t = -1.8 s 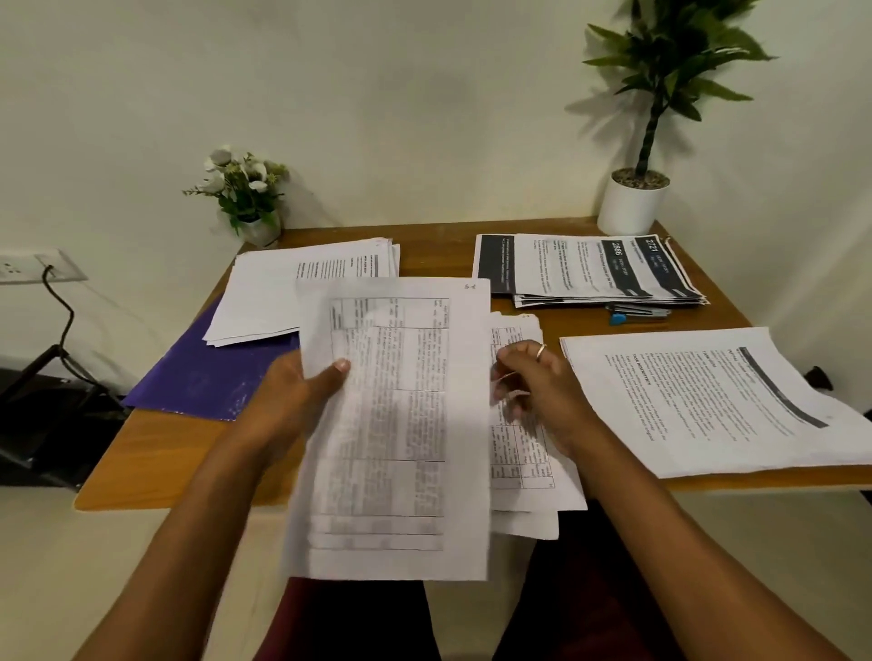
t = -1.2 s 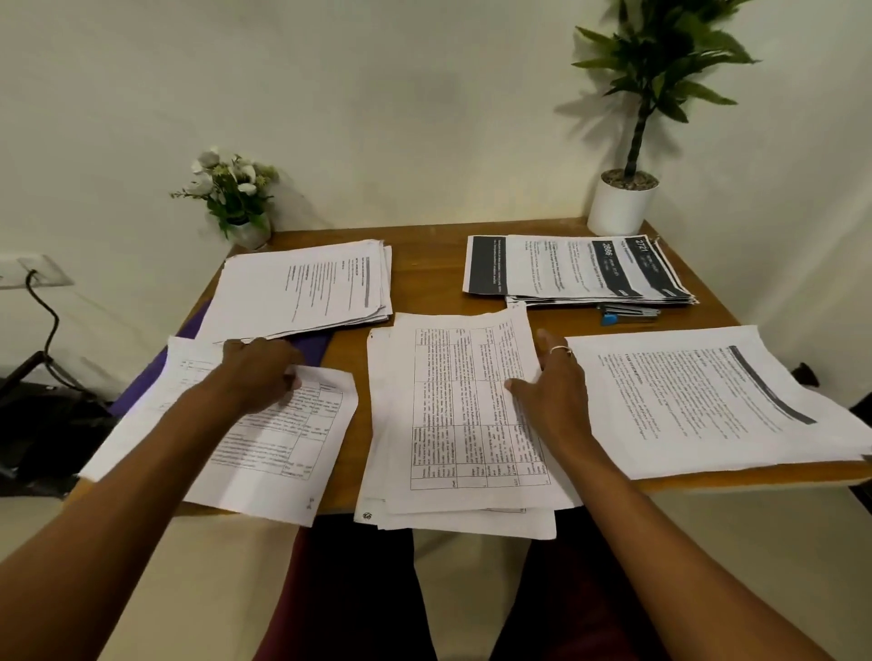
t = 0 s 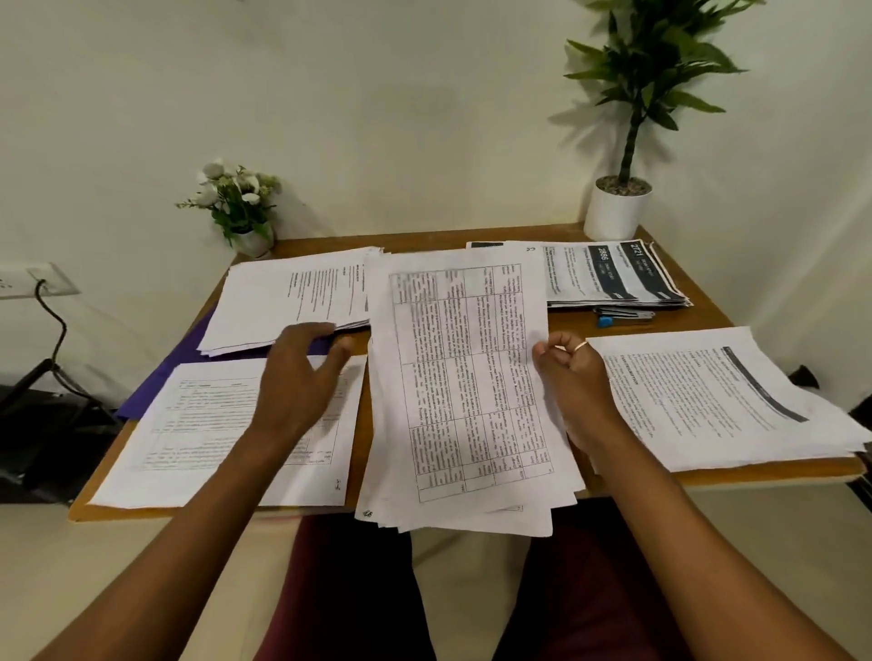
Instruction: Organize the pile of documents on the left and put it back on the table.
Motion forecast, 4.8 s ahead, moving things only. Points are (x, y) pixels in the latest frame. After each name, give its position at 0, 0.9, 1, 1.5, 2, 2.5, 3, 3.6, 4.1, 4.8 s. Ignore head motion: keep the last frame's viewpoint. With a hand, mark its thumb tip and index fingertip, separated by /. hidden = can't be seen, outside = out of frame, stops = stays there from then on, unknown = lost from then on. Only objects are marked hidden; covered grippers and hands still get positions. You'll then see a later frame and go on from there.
printed table sheet: (466, 379) (459, 398) (463, 406) (374, 417) (270, 438) (241, 437) stops
printed table sheet: hidden hidden hidden (498, 423) (460, 402) (469, 375) (465, 394) (443, 398) (257, 427) (255, 434)
printed table sheet: hidden hidden hidden hidden hidden hidden hidden hidden (457, 411) (475, 402)
left hand: (347, 343)/(333, 329) (397, 361)/(405, 352) (401, 364)/(407, 357) (340, 339)/(343, 338) (285, 378)/(291, 374) (362, 351)/(347, 334) (378, 320)/(401, 324) (370, 352)/(372, 339) (271, 360)/(281, 362) (304, 383)/(301, 352)
right hand: (535, 341)/(537, 340) (534, 345)/(530, 337) (534, 348)/(530, 335) (525, 342)/(520, 357) (505, 386)/(526, 347) (526, 370)/(519, 356) (527, 378)/(519, 360) (517, 375)/(509, 371) (491, 394)/(520, 359) (524, 373)/(536, 373)

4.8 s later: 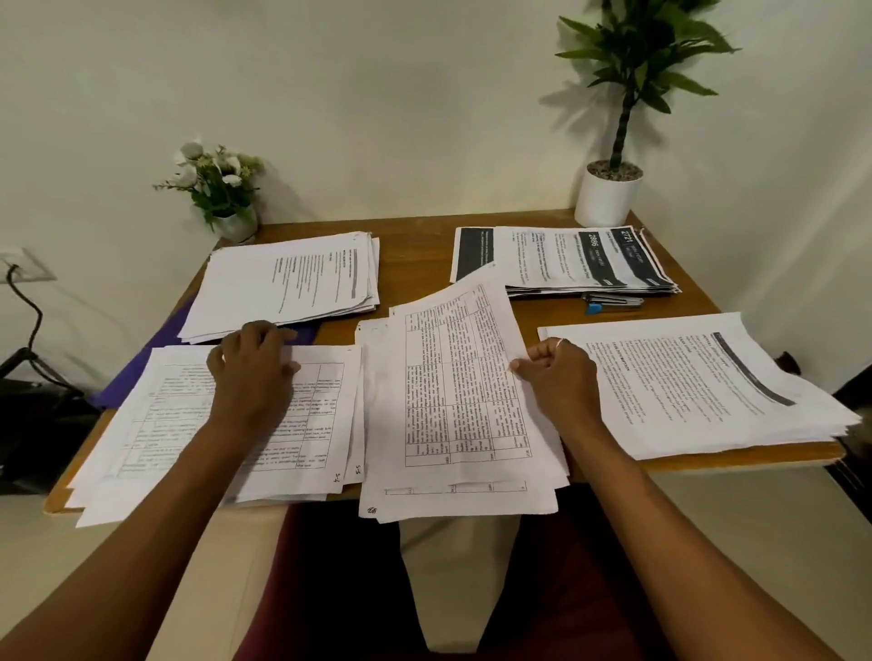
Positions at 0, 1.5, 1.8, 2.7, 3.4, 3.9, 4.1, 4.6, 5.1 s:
printed table sheet: (463, 388) (276, 406) (256, 428) (152, 449) stops
printed table sheet: hidden (455, 416) (458, 413) (497, 328) (324, 397) (315, 419) (320, 413) (256, 431) (256, 431)
sheaf of printed table pages: hidden hidden hidden (447, 465) (447, 465) (455, 402) (456, 406) (534, 309) (452, 362)
left hand: (289, 371)/(285, 339) (244, 321)/(247, 332) (260, 350)/(269, 349) (405, 328)/(405, 327) (270, 339)/(278, 347) (268, 370)/(269, 347) (284, 381)/(283, 341) (384, 354)/(380, 361) (335, 317)/(381, 338)
right hand: (512, 360)/(525, 359) (487, 375)/(514, 345) (494, 374)/(515, 335) (568, 316)/(569, 308) (488, 365)/(497, 356) (473, 377)/(504, 333) (486, 370)/(499, 354) (589, 313)/(589, 316) (508, 341)/(507, 335)

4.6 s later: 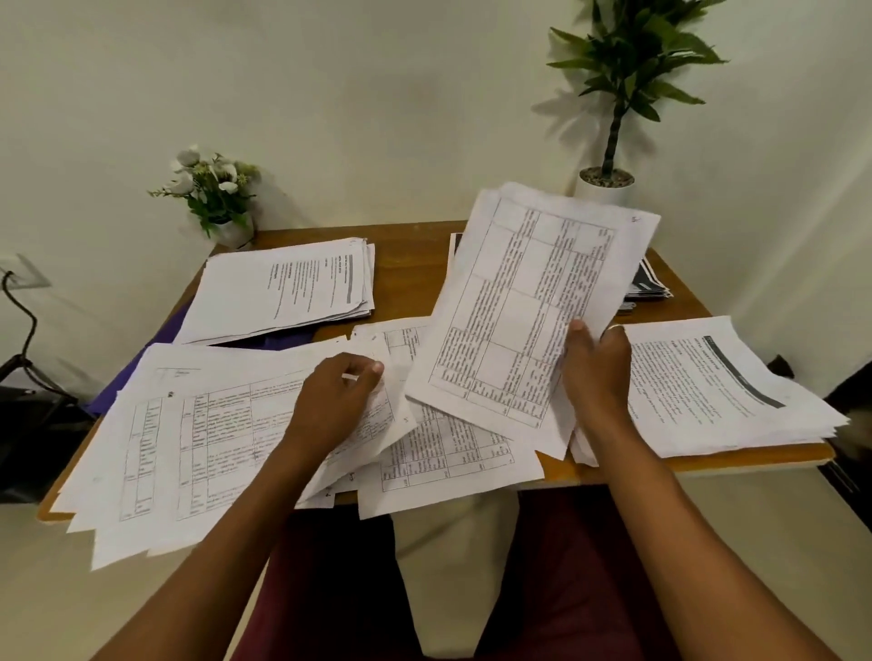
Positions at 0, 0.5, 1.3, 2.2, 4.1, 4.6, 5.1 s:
printed table sheet: (143, 457) (143, 457) (143, 457) (143, 457) (143, 457) (130, 451) (459, 347)
printed table sheet: (259, 436) (259, 436) (227, 441) (464, 341) hidden hidden hidden
sheaf of printed table pages: (525, 313) (444, 367) (331, 381) (376, 398) (297, 382) (298, 381) (365, 409)
left hand: (378, 359)/(374, 367) (329, 323)/(375, 343) (307, 379)/(312, 361) (317, 375)/(320, 364) (289, 380)/(289, 378) (287, 368)/(286, 354) (315, 374)/(309, 358)
right hand: (580, 317)/(580, 320) (500, 345)/(499, 340) (376, 415)/(416, 386) (449, 358)/(453, 352) (335, 435)/(368, 393) (335, 447)/(357, 452) (431, 362)/(438, 362)

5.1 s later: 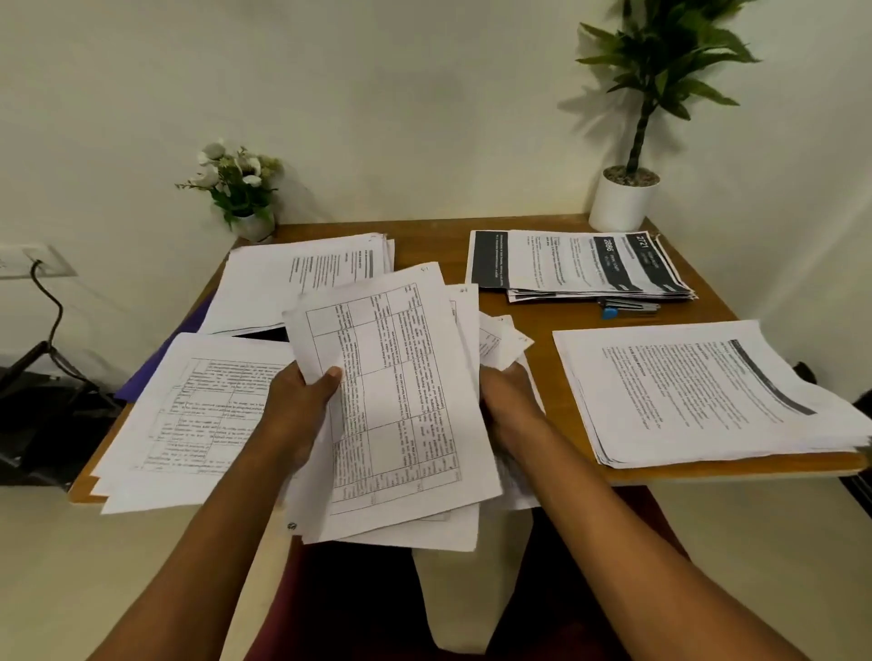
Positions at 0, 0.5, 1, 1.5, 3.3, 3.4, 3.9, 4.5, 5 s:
printed table sheet: (204, 420) (204, 420) (204, 420) (204, 420) (333, 421) (332, 422) (369, 421) (438, 363) (497, 314)
printed table sheet: (499, 341) (519, 327) (537, 374) hidden hidden hidden hidden hidden hidden
sheaf of printed table pages: (388, 402) (390, 396) (405, 404) (381, 410) hidden hidden hidden (401, 428) (406, 405)
left hand: (339, 366)/(332, 351) (338, 359)/(330, 344) (357, 345)/(355, 340) (329, 357)/(319, 347) unknown
right hand: (454, 357)/(460, 358) (516, 346)/(517, 321) (502, 344)/(496, 323) (451, 344)/(418, 344) (352, 399)/(367, 365) (351, 391)/(357, 377) (356, 384)/(363, 404) (479, 344)/(500, 313) (483, 350)/(477, 352)

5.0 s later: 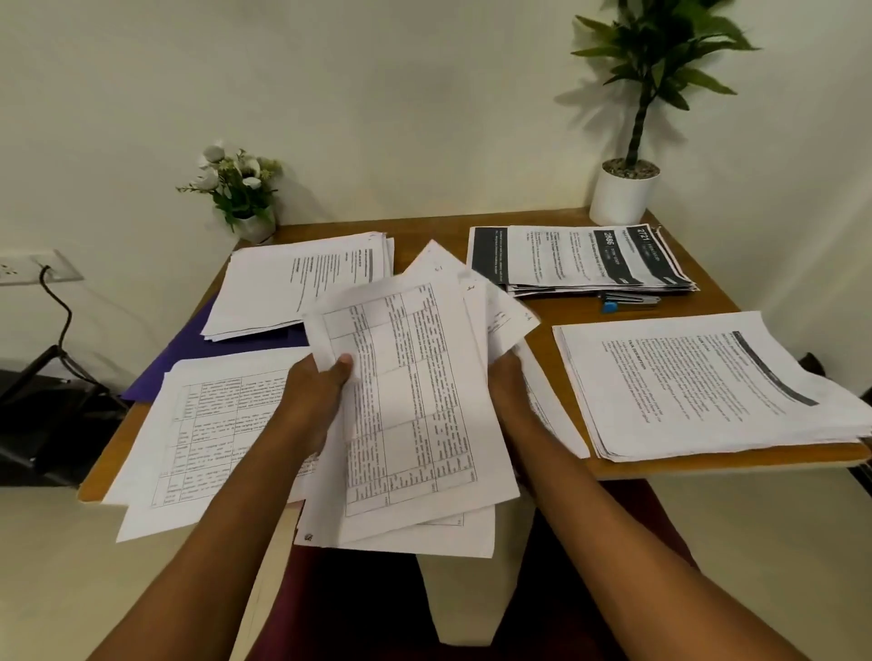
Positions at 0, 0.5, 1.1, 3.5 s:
printed table sheet: (218, 436) (218, 436) (218, 436) (454, 334)
printed table sheet: (493, 311) (457, 361) hidden hidden
sheaf of printed table pages: (406, 402) (334, 367) (409, 405) (353, 386)
left hand: (348, 350)/(351, 351) (323, 348)/(334, 348) (365, 340)/(357, 329) (309, 358)/(311, 354)
right hand: (482, 347)/(476, 349) (507, 331)/(510, 301) (449, 334)/(448, 325) (453, 360)/(451, 352)

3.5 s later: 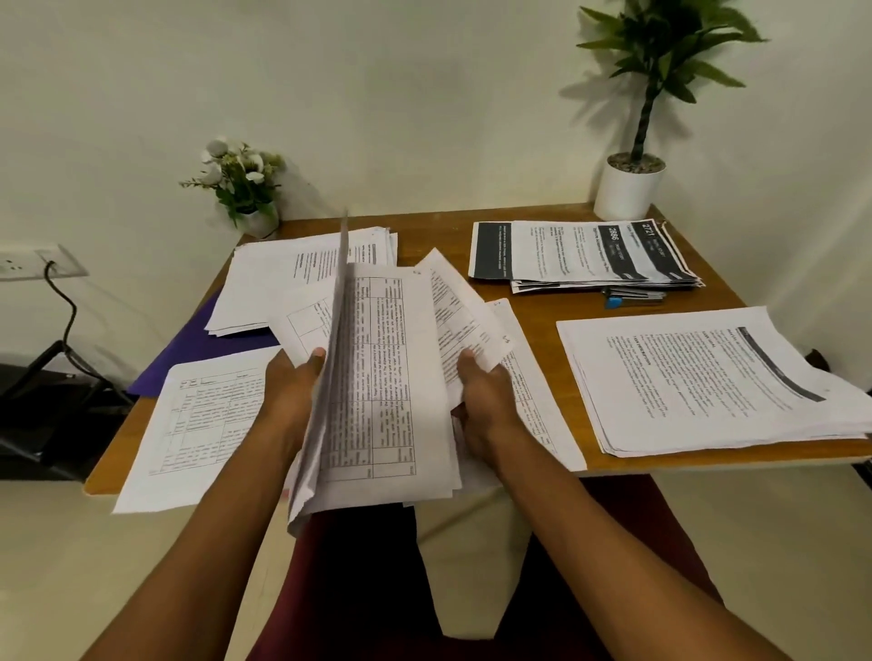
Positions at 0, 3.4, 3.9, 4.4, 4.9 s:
printed table sheet: (202, 428) (202, 428) (500, 369) (439, 293) hidden
sheaf of printed table pages: (357, 382) (368, 391) (387, 395) (407, 424) (408, 404)
left hand: (313, 353)/(315, 349) (319, 357)/(324, 342) (328, 334)/(333, 325) (367, 355)/(370, 352) (360, 342)/(362, 339)

